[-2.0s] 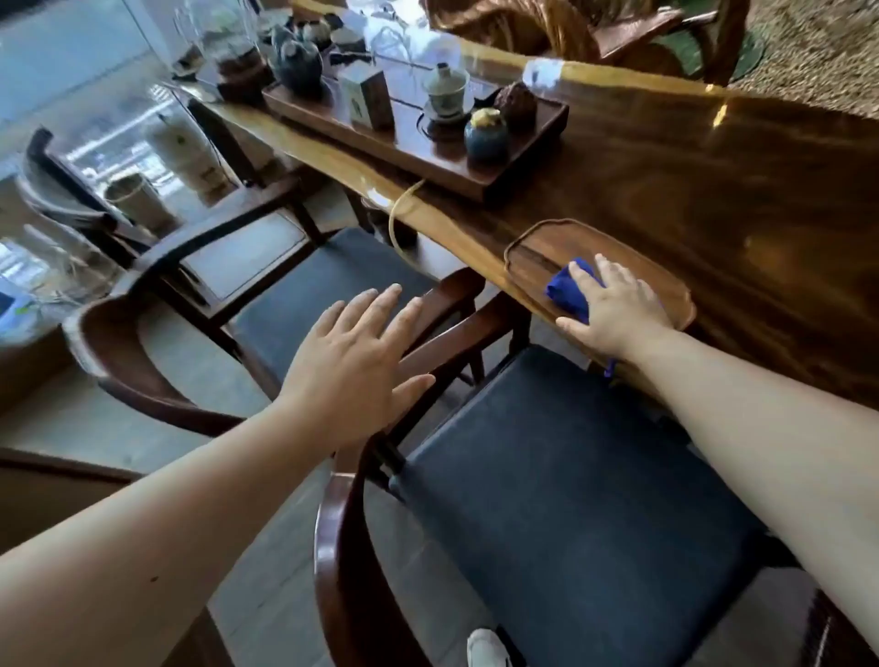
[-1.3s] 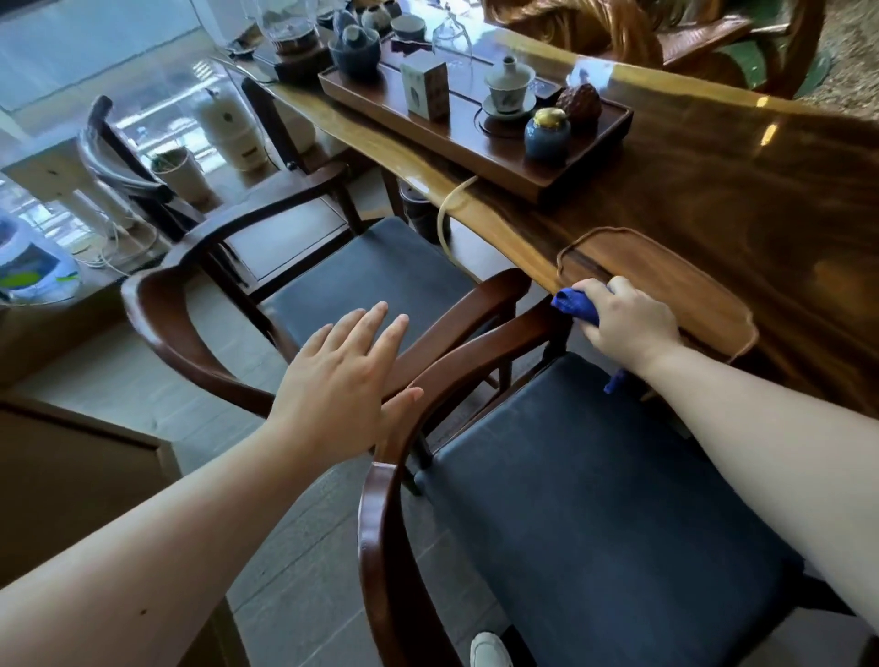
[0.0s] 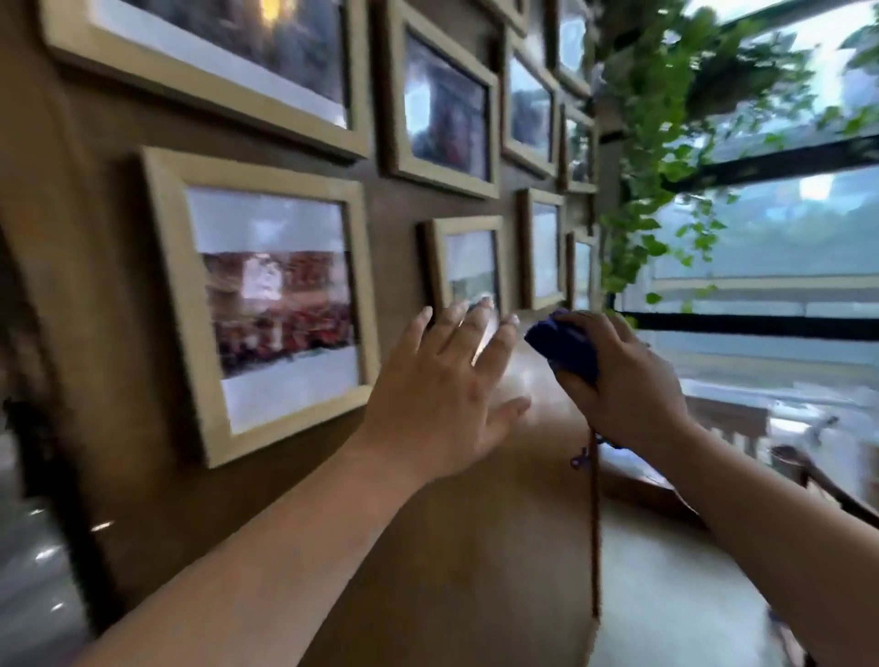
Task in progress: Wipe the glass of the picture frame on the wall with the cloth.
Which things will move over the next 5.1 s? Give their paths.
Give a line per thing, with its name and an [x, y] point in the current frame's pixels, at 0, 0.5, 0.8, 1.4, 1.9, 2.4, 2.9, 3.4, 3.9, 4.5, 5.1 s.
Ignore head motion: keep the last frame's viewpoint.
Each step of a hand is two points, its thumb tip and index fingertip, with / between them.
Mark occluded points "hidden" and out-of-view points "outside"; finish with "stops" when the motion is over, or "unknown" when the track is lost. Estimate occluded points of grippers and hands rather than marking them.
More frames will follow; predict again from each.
blue cloth: [564, 348] [361, 269] [241, 211] [318, 240] [322, 278] [330, 329] [336, 379] [310, 223] outside [327, 27] [322, 54]
left hand: [522, 398]/[501, 320] [256, 282]/[204, 187] [233, 296]/[165, 163] [217, 297]/[162, 164] [210, 292]/[168, 138] [209, 296]/[166, 142] [211, 296]/[170, 144] [194, 236]/[150, 107] [173, 52]/outside [178, 71]/outside [174, 65]/outside
right hand: [553, 364]/[562, 318] [351, 291]/[358, 243] [230, 241]/[247, 185] [313, 265]/[315, 233] [323, 302]/[317, 272] [333, 357]/[330, 326] [349, 406]/[330, 383] [318, 256]/[304, 214] outside [327, 14]/outside [321, 84]/[311, 28]

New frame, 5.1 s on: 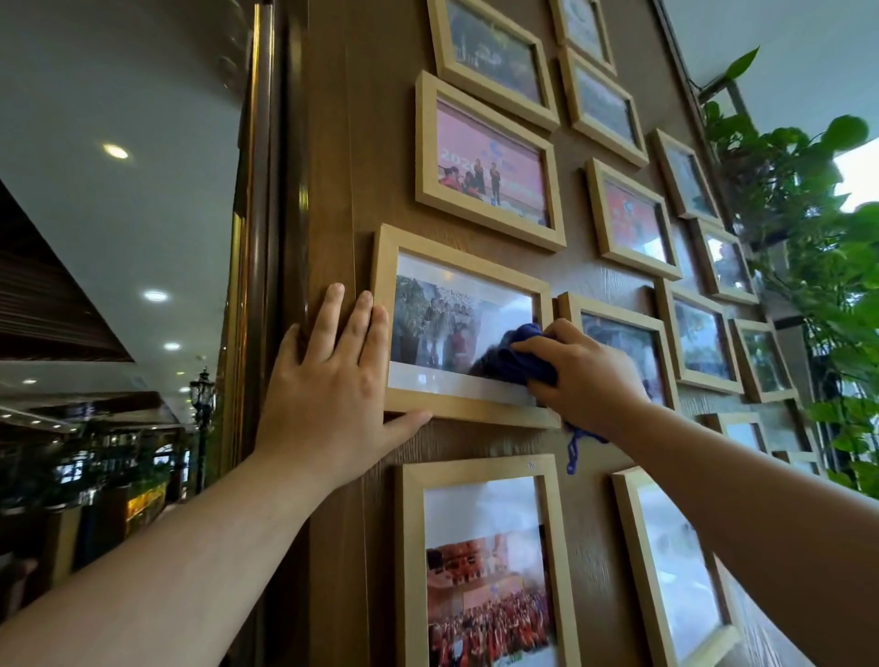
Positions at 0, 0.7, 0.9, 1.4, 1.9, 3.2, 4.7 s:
blue cloth: [523, 356] [519, 386] [560, 385] [627, 374] [648, 339] [612, 351] [710, 435]
left hand: [433, 405]/[375, 307] [434, 405]/[371, 309] [444, 405]/[389, 304] [600, 455]/[563, 363] [619, 432]/[595, 354] [620, 424]/[588, 330] [656, 463]/[623, 389]
right hand: [522, 378]/[514, 339] [517, 411]/[503, 372] [568, 410]/[552, 374] [638, 400]/[621, 364] [650, 357]/[638, 330] [619, 367]/[604, 338] [711, 450]/[699, 424]

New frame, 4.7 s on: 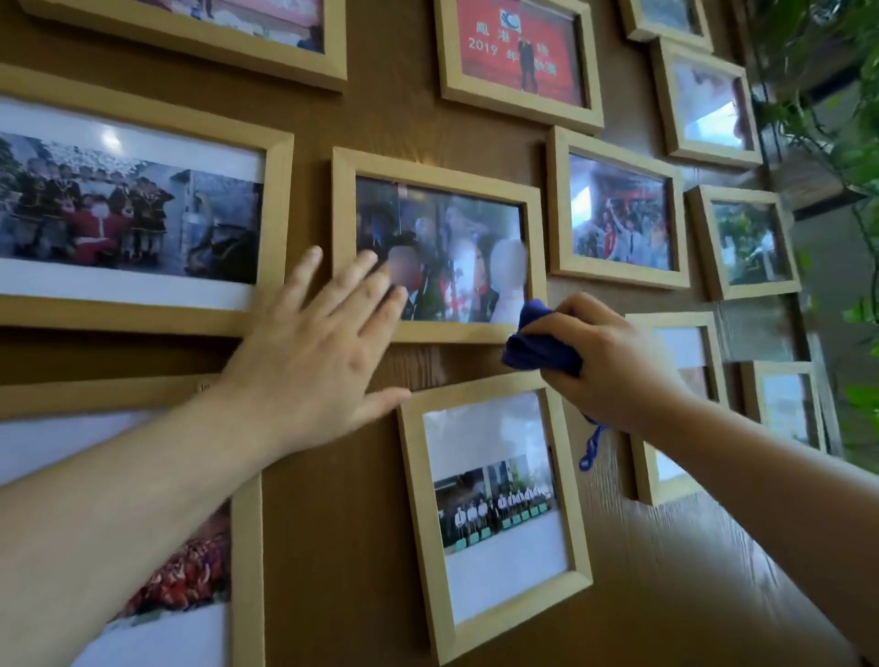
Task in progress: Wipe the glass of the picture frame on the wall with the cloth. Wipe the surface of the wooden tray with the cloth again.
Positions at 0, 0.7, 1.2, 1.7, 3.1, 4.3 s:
blue cloth: [540, 344] [529, 430] [472, 464] [460, 546] [582, 555] hidden
left hand: [412, 383]/[389, 284] [429, 503]/[423, 392] [427, 502]/[426, 392] [432, 499]/[426, 390] [472, 512]/[460, 413] unknown
right hand: [538, 363]/[528, 330] [534, 457]/[520, 423] [485, 494]/[461, 459] [474, 572]/[455, 543] [601, 587]/[562, 526] unknown

